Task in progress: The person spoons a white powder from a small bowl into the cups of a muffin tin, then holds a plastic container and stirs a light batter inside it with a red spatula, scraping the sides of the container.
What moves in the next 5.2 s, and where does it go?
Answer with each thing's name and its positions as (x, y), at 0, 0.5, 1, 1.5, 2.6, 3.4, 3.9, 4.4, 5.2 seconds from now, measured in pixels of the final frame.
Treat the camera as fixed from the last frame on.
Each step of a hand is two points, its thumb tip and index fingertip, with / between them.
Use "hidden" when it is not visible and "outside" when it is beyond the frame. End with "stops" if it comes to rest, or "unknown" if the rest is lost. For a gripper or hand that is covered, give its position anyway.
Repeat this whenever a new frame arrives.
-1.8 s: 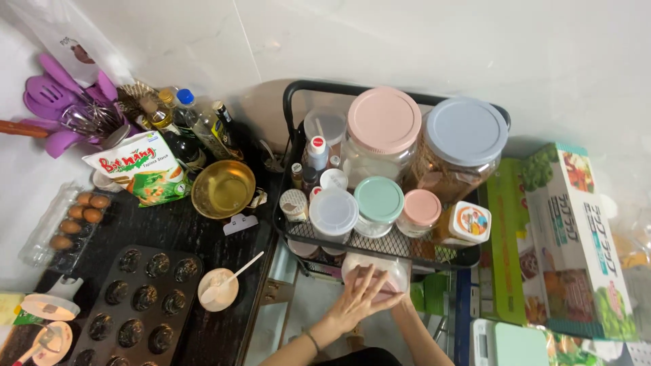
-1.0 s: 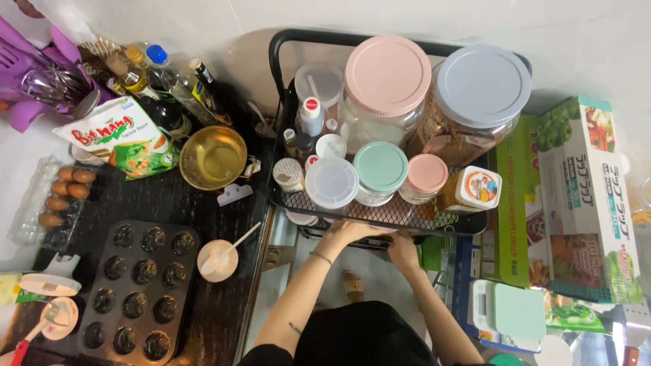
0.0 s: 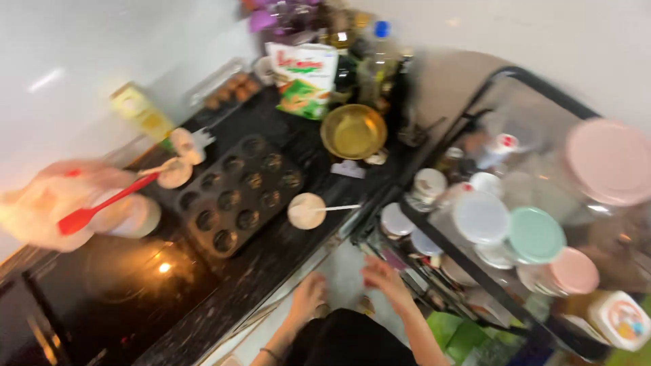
small bowl of white powder: (306, 210) (303, 214) (288, 207) (273, 197) (233, 238) (239, 226) (249, 190) (249, 180) (223, 223)
white plastic spoon: (330, 208) (316, 211) (307, 194) (297, 171) (287, 152) (283, 147) (268, 165) (270, 145) (262, 132)
left hand: (324, 286)/(325, 275) (279, 224)/(280, 217) (266, 216)/(263, 209) (248, 204)/(244, 199) (212, 241)/(211, 238) (217, 228)/(215, 225) (226, 192)/(223, 191) (228, 183)/(225, 181) (203, 230)/(199, 228)
right hand: (366, 271)/(364, 261) (314, 210)/(312, 208) (303, 190)/(301, 190) (295, 157)/(292, 161) (286, 143)/(284, 145) (279, 140)/(278, 139) (261, 155)/(259, 155) (270, 131)/(267, 135) (260, 123)/(258, 124)

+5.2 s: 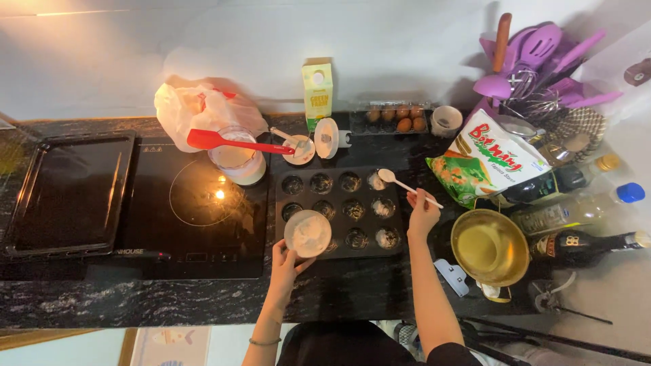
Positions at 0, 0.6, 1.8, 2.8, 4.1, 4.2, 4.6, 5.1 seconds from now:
small bowl of white powder: (307, 234) (305, 228) (303, 214) (260, 238) (280, 226) (281, 226) (267, 240) (267, 244)
white plastic spoon: (409, 188) (375, 186) (357, 179) (321, 176) (317, 219) (318, 218) (324, 199) (324, 200)
left hand: (293, 249)/(291, 238) (292, 243)/(288, 232) (292, 227)/(288, 220) (249, 256)/(246, 247) (267, 242)/(261, 232) (268, 241)/(262, 231) (258, 257)/(253, 249) (255, 261)/(251, 253)
right hand: (420, 190)/(417, 188) (382, 191)/(380, 186) (370, 176)/(365, 175) (330, 174)/(329, 173) (321, 216)/(315, 215) (325, 214)/(317, 215) (338, 195)/(331, 196) (333, 197)/(330, 196)

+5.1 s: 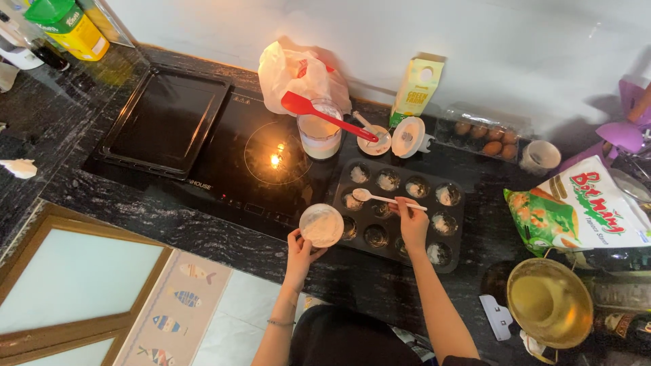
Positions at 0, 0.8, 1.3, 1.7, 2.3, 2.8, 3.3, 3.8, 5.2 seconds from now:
small bowl of white powder: (321, 226) (338, 221) (357, 213) (372, 216) (335, 229) (325, 229) (342, 231) (356, 234) (330, 227)
white plastic spoon: (389, 200) (417, 216) (403, 231) (425, 223) (447, 227) (442, 255) (432, 246) (403, 252) (405, 233)
left hand: (308, 238)/(304, 229) (326, 231)/(323, 221) (351, 223)/(345, 213) (363, 225)/(358, 214) (327, 238)/(324, 228) (320, 238)/(317, 228) (336, 240)/(333, 228) (348, 239)/(345, 226) (321, 235)/(318, 225)
right hand: (399, 200)/(395, 198) (422, 224)/(421, 218) (414, 231)/(407, 229) (445, 227)/(435, 225) (463, 232)/(456, 228) (456, 262)/(452, 258) (453, 255)/(444, 250) (406, 254)/(402, 246) (424, 239)/(416, 234)

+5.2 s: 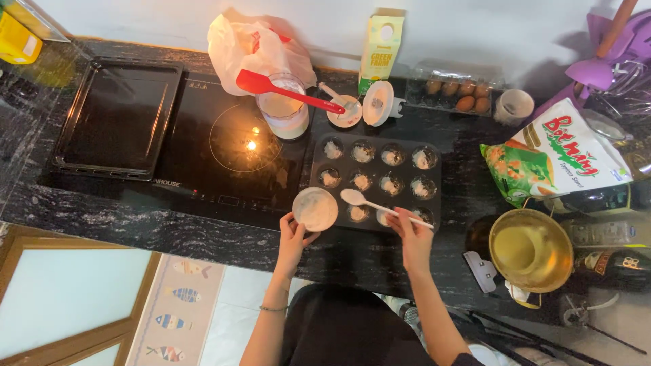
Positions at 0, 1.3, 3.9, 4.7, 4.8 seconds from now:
small bowl of white powder: (314, 209) (284, 207) (511, 108) stops
white plastic spoon: (386, 209) (352, 211) (510, 129) stops
black muffin tin: (375, 183) (375, 183) (375, 183) (359, 209) (365, 219)
left hand: (301, 223)/(297, 212) (275, 224)/(271, 214) unknown
right hand: (405, 214)/(397, 210) (361, 214)/(358, 209) (489, 108)/(483, 115) (441, 215)/(425, 209) (451, 227)/(429, 221)

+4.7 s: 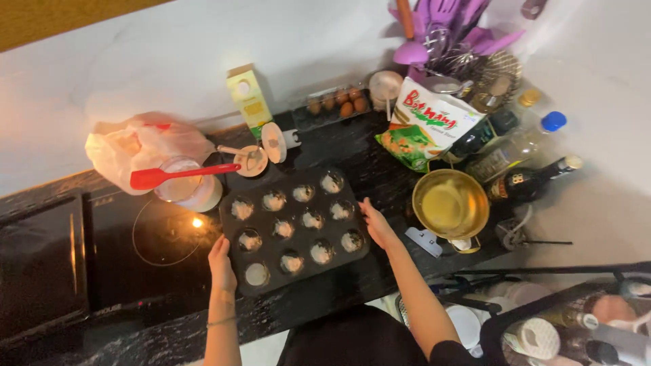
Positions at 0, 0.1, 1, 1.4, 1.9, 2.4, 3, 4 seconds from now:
black muffin tin: (296, 230) (305, 236) (310, 237) (320, 236) (308, 214) (307, 202) (308, 188) (314, 183)
gold metal pot: (451, 203) (451, 203) (451, 203) (451, 203) (451, 203) (451, 203) (451, 203) (479, 220)
left hand: (226, 240)/(230, 231) (236, 244)/(242, 236) (243, 247)/(248, 239) (247, 254)/(250, 246) (237, 235)/(239, 227) (234, 221)/(234, 216) (224, 206)/(226, 206) (230, 109)/(231, 97)
right hand: (365, 201)/(353, 201) (377, 207)/(361, 210) (386, 213)/(380, 211) (369, 204)/(366, 193) (377, 193)/(377, 181) (375, 183)/(374, 170) (378, 179)/(378, 176) (492, 269)/(465, 268)

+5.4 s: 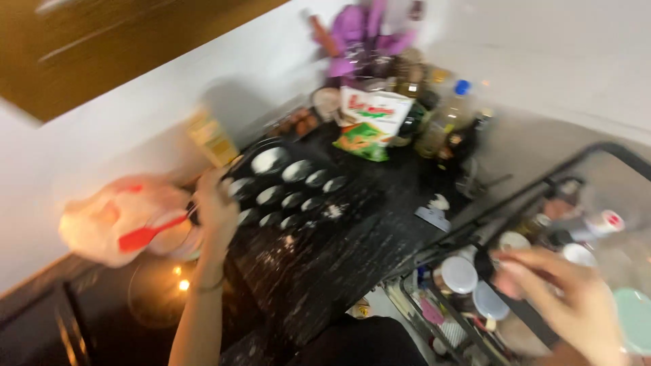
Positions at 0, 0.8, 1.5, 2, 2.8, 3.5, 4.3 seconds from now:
black muffin tin: (283, 190) (266, 186) (295, 178) (290, 165) (288, 152) (270, 169) (274, 170)
left hand: (225, 187)/(227, 168) (282, 150)/(270, 127) (206, 191)/(211, 180) (226, 142)/(227, 139) (218, 123)/(198, 109) (183, 196)/(183, 186) (263, 133)/(258, 118)
right hand: (518, 272)/(510, 258) (307, 147)/(302, 136) (364, 160)/(358, 157) (349, 146)/(352, 127) (358, 110)/(351, 109) (355, 157)/(348, 153) (306, 133)/(301, 100)

